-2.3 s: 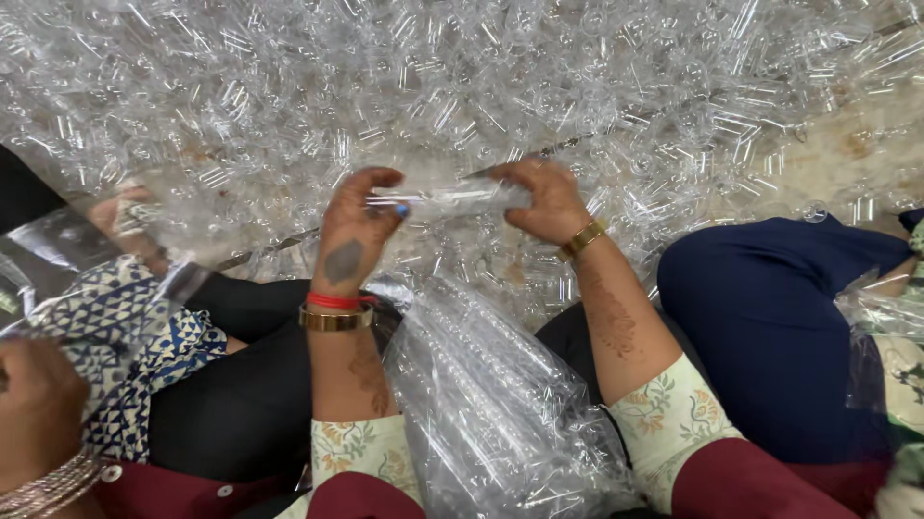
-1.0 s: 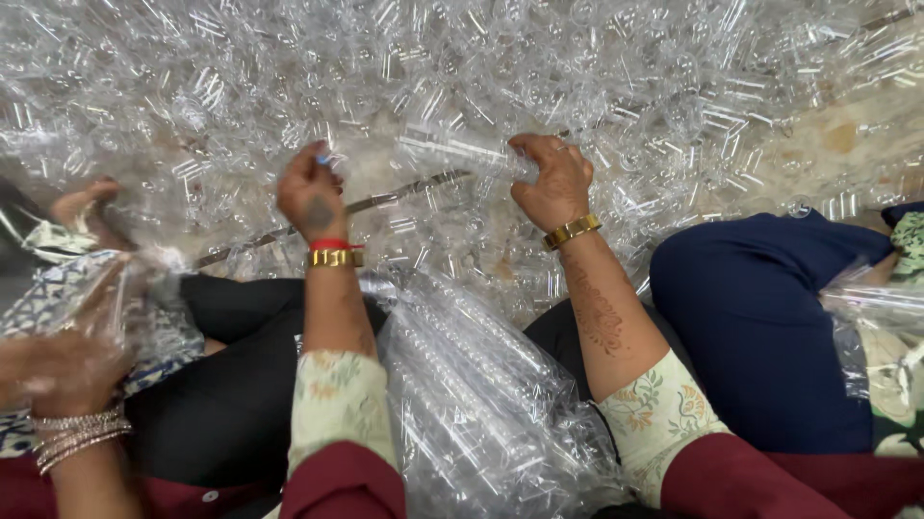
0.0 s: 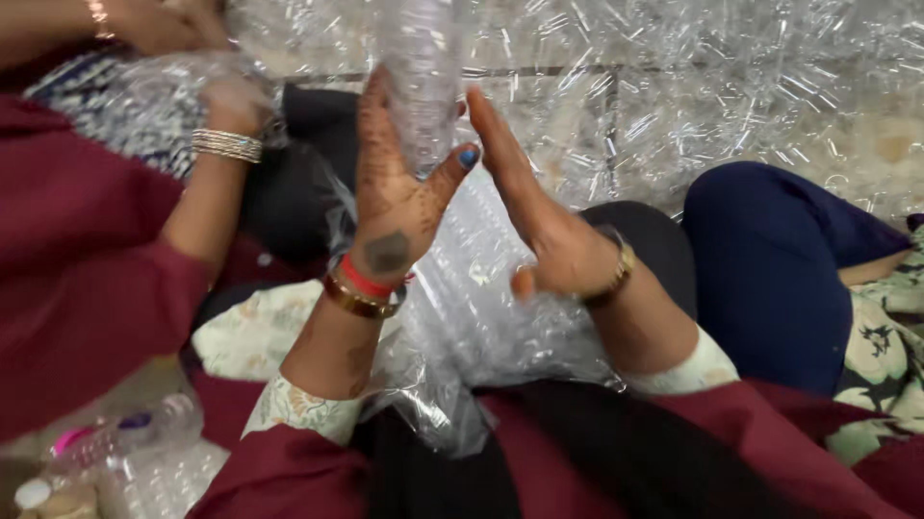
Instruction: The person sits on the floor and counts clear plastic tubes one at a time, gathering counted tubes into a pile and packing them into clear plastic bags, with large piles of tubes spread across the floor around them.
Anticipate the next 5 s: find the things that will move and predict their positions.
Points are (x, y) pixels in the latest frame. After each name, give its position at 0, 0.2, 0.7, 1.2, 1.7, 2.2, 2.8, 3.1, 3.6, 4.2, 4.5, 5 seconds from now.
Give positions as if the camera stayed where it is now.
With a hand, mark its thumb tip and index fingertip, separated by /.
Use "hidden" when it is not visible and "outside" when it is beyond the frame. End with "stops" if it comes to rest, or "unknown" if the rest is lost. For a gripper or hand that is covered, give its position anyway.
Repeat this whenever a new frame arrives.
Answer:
stack of clear plastic tubes: (423, 72) (223, 158) (378, 450) (422, 335) (400, 320) hidden hidden hidden hidden hidden hidden hidden
stack of clear plastic tubes: hidden hidden hidden hidden hidden hidden hidden hidden hidden (572, 68) (557, 57) (546, 62)
clear plastic bag of tubes: (476, 296) (476, 296) (468, 263) (503, 263) (501, 267) (489, 271) (482, 311) stops
left hand: (468, 160)/(388, 81) (364, 220)/(204, 168) outside/(320, 431) (412, 351)/(429, 325) (415, 353)/(370, 293) (464, 452)/(446, 382) (503, 245)/(498, 199) (506, 239)/(499, 197) (506, 234)/(499, 198) (466, 72)/(456, 43) (460, 78)/(444, 44) (428, 54)/(415, 26)
right hand: (515, 291)/(481, 128) (469, 504)/(393, 363) (536, 245)/(513, 220) (495, 502)/(486, 507) (496, 488)/(491, 474) (588, 444)/(585, 435) (602, 133)/(605, 136) (580, 139)/(582, 136) (559, 123)/(561, 120) (555, 81)/(586, 50) (562, 79)/(559, 38) (544, 84)/(543, 36)

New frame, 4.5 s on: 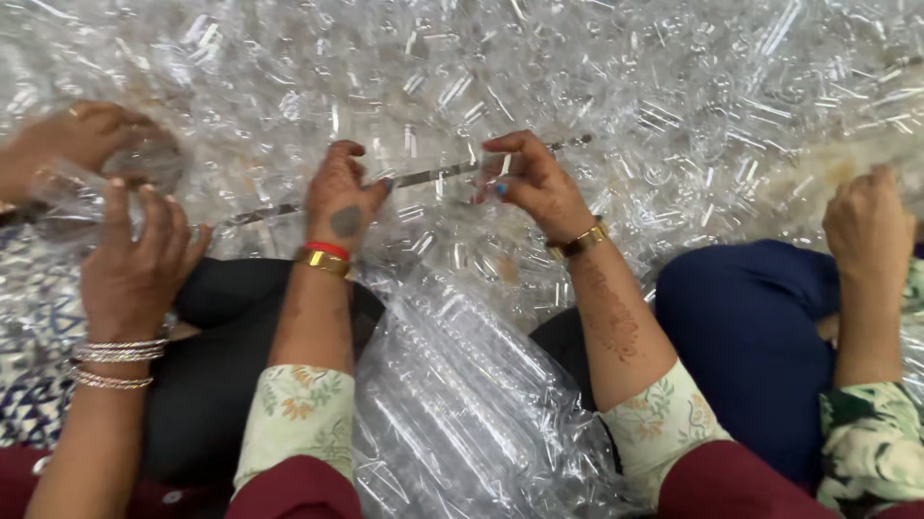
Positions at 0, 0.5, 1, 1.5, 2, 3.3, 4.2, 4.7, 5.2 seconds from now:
stack of clear plastic tubes: (494, 167) (483, 175) (475, 185) (472, 185) (486, 161) (483, 160) (466, 175) (451, 158) (472, 151)
left hand: (389, 190)/(362, 157) (347, 178)/(324, 152) (327, 156)/(301, 125) (368, 149)/(378, 139) (370, 168)/(373, 133) (355, 174)/(332, 133) (392, 167)/(401, 150) (330, 124)/(295, 99) (363, 143)/(362, 112)
right hand: (504, 190)/(491, 146) (486, 199)/(472, 145) (476, 212)/(471, 163) (469, 219)/(455, 157) (481, 188)/(483, 129) (480, 185)/(486, 131) (488, 196)/(473, 150) (474, 194)/(467, 144) (483, 184)/(485, 134)

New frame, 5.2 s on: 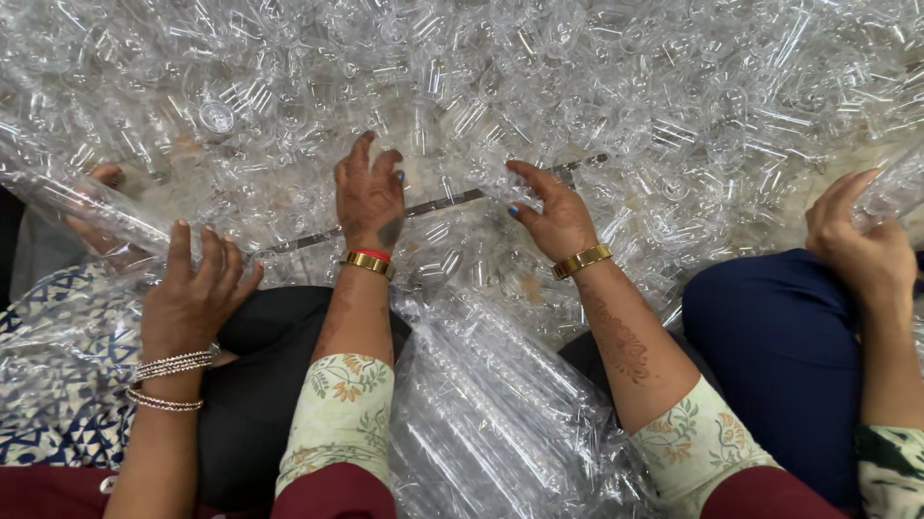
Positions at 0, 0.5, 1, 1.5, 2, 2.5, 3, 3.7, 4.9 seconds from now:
stack of clear plastic tubes: (498, 180) (467, 185) (498, 159) (493, 154) (497, 160) (452, 165) (464, 159) (458, 148) (277, 228)
left hand: (392, 178)/(391, 150) (415, 186)/(421, 184) (398, 201)/(397, 178) (422, 158)/(382, 130) (357, 139)/(364, 134) (322, 162)/(341, 126) (333, 155)/(320, 130) (427, 196)/(411, 124) (430, 338)/(388, 262)
right hand: (510, 211)/(510, 163) (501, 222)/(492, 174) (514, 201)/(518, 153) (509, 199)/(516, 151) (532, 200)/(529, 153) (506, 218)/(497, 172) (523, 205)/(519, 161) (499, 219)/(496, 167) (458, 343)/(441, 280)

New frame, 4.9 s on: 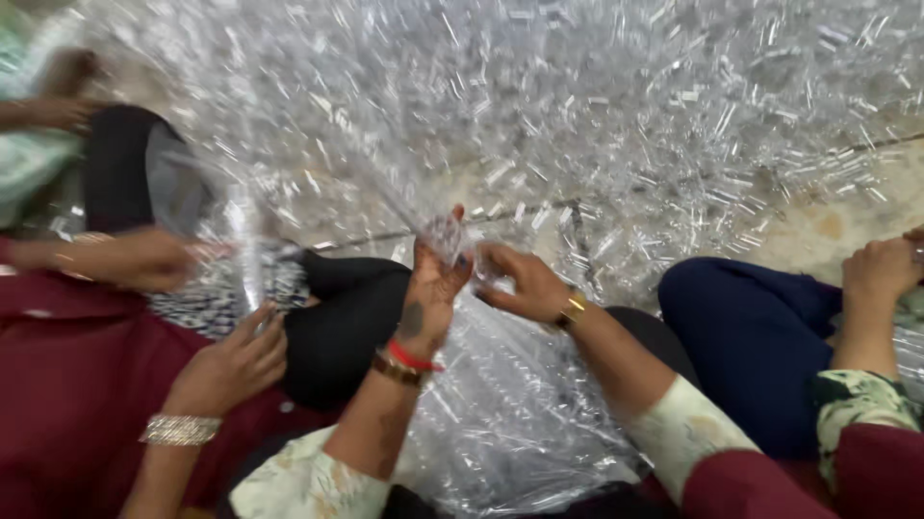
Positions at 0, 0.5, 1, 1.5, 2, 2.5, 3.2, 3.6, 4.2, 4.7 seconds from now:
stack of clear plastic tubes: (390, 173) (350, 319) (453, 325) (497, 344) (533, 331) (530, 343) (361, 356) (454, 341) (459, 313) (504, 333)
left hand: (465, 256)/(445, 214) (396, 408)/(397, 358) (504, 463)/(449, 373) (523, 469)/(477, 378) (541, 466)/(491, 386) (537, 469)/(485, 390) (419, 448)/(362, 404) (444, 409)/(408, 370) (431, 400)/(405, 362) (438, 412)/(428, 368)
right hand: (484, 300)/(476, 252) (557, 485)/(531, 412) (500, 514)/(491, 412) (513, 501)/(526, 423) (532, 451)/(555, 354) (546, 433)/(558, 365) (538, 245)/(541, 238) (546, 268)/(565, 250) (558, 261)/(561, 219) (584, 339)/(555, 259)

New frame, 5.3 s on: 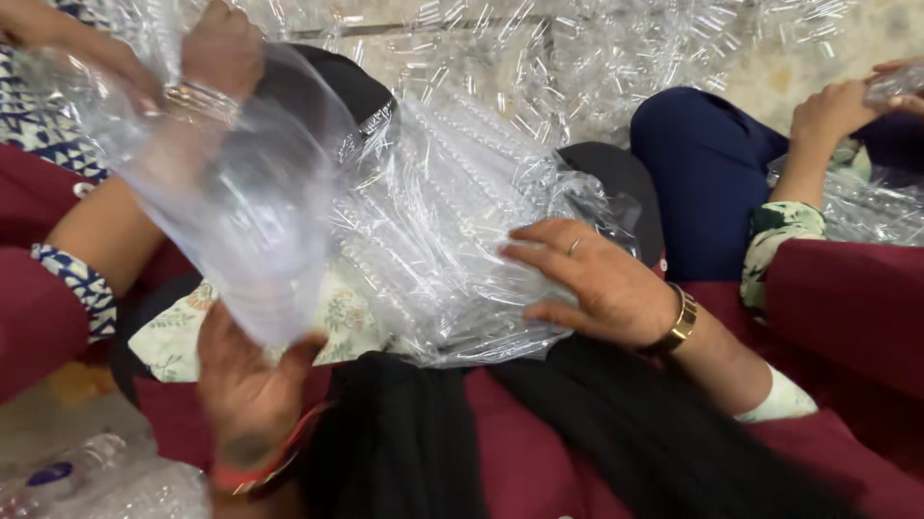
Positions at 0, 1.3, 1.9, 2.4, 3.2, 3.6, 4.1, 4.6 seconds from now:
stack of clear plastic tubes: (257, 216) (381, 249) (409, 245) hidden hidden hidden hidden hidden
clear plastic bag of tubes: (469, 231) (473, 221) (474, 226) (468, 227) (467, 239) (468, 252) (466, 242) (466, 242)
left hand: (316, 346)/(256, 292) (386, 279)/(389, 247) (437, 271)/(409, 205) (435, 364)/(402, 295) (452, 320)/(410, 250) (468, 327)/(425, 264) (451, 171)/(440, 155) (414, 76)/(410, 23)
right hand: (536, 321)/(514, 250) (461, 371)/(451, 368) (468, 307)/(459, 307) (483, 292)/(477, 298) (539, 378)/(535, 380) (582, 429)/(578, 430) (671, 246)/(605, 259) (484, 123)/(501, 113)

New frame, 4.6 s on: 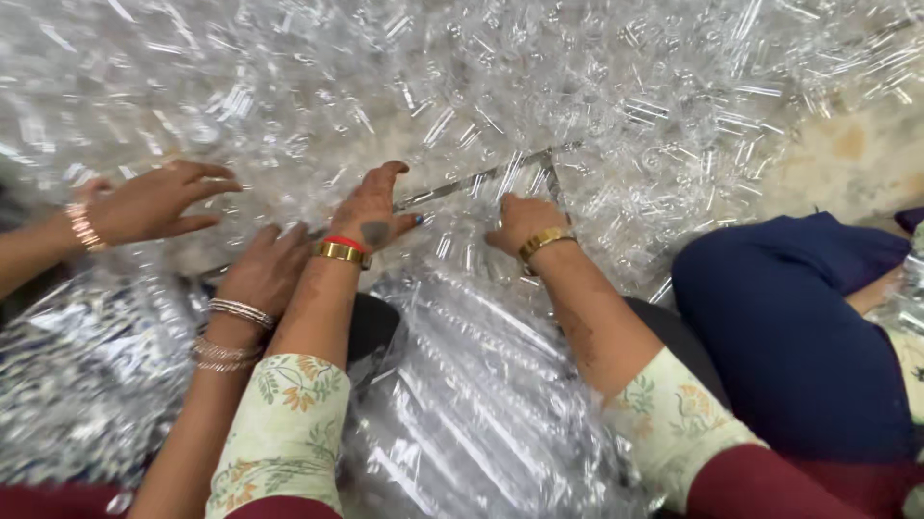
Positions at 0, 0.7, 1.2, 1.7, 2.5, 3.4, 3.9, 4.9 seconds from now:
stack of clear plastic tubes: hidden hidden hidden hidden (494, 182) (466, 197) (500, 166) (490, 164)
left hand: (417, 222)/(402, 171) (442, 233)/(429, 169) (431, 247)/(429, 175) (430, 234)/(439, 179) (435, 226)/(424, 199) (405, 195)/(419, 175) (372, 169)/(355, 138) (455, 186)/(421, 144)
right hand: (500, 241)/(517, 220) (278, 259)/(279, 205) (223, 201)/(245, 136) (629, 179)/(662, 107) (470, 198)/(492, 159) (485, 201)/(475, 181) (492, 193)/(495, 142) (487, 191)/(490, 145)

